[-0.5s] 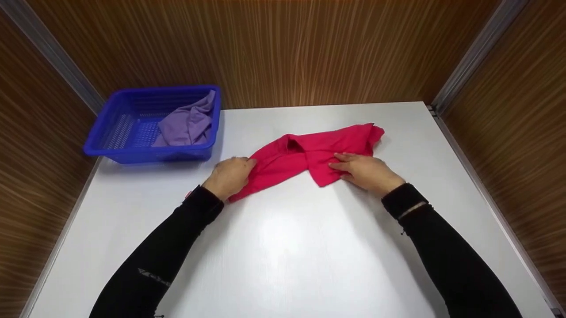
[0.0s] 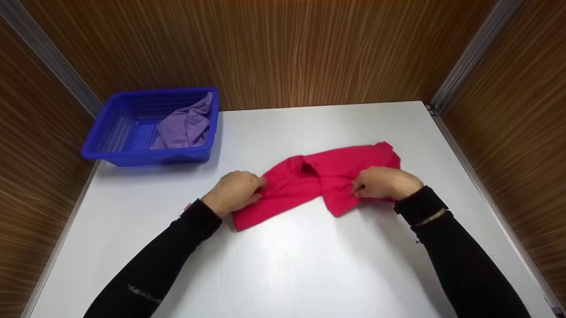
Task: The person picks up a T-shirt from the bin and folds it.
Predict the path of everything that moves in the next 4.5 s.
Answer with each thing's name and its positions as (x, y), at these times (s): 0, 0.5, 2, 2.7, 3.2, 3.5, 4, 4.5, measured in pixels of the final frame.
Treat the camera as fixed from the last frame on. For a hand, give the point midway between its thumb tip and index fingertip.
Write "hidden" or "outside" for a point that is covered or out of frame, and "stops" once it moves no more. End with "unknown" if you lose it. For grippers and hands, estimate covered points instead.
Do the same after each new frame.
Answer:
red T-shirt: (314, 178) (312, 188) (312, 167) (316, 174) (316, 182) (316, 184) (313, 185) (313, 146)
left hand: (265, 192) (262, 178) (280, 169) (282, 196) (275, 200) (260, 174) (254, 171) (248, 134)
right hand: (358, 193) (367, 173) (355, 137) (361, 132) (363, 130) (358, 138) (354, 155) (365, 109)

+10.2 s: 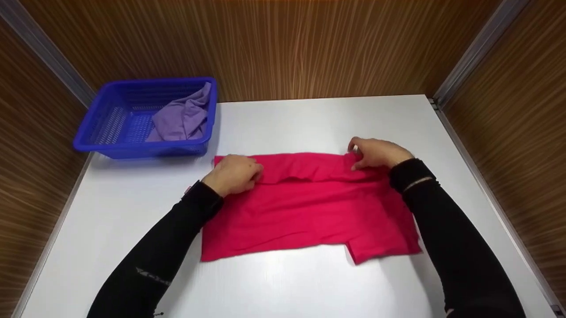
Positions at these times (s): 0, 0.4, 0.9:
red T-shirt: (311, 203) (312, 209) (311, 190)
left hand: (257, 179) (257, 169) (252, 124)
right hand: (356, 158) (361, 152) (365, 101)

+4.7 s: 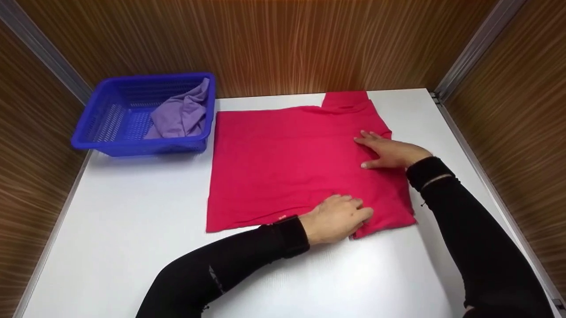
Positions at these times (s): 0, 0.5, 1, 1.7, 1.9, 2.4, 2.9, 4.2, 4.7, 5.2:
left hand: (367, 223) (380, 253) (385, 256) (309, 200) (277, 187) (239, 200) (238, 221) (226, 188) (225, 174) (225, 165)

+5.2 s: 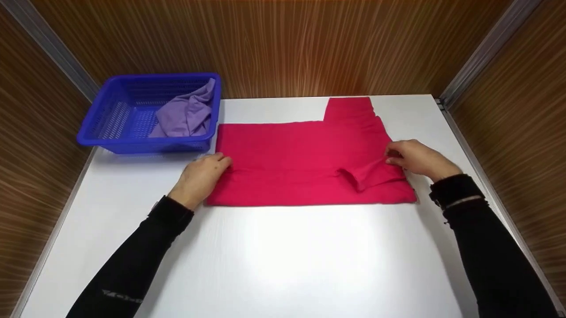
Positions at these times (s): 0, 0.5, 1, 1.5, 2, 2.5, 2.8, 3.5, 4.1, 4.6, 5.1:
red T-shirt: (312, 163) (313, 164) (313, 164) (313, 163) (312, 164) (312, 171) (313, 185) (314, 191) (312, 191) (312, 190) (313, 172)
left hand: (229, 165) (246, 174) (253, 184) (253, 184) (268, 162) (271, 171) (272, 184) (264, 170) (252, 152) (255, 149) (256, 134)
right hand: (391, 161) (381, 171) (379, 172) (383, 129) (350, 143) (352, 155) unknown

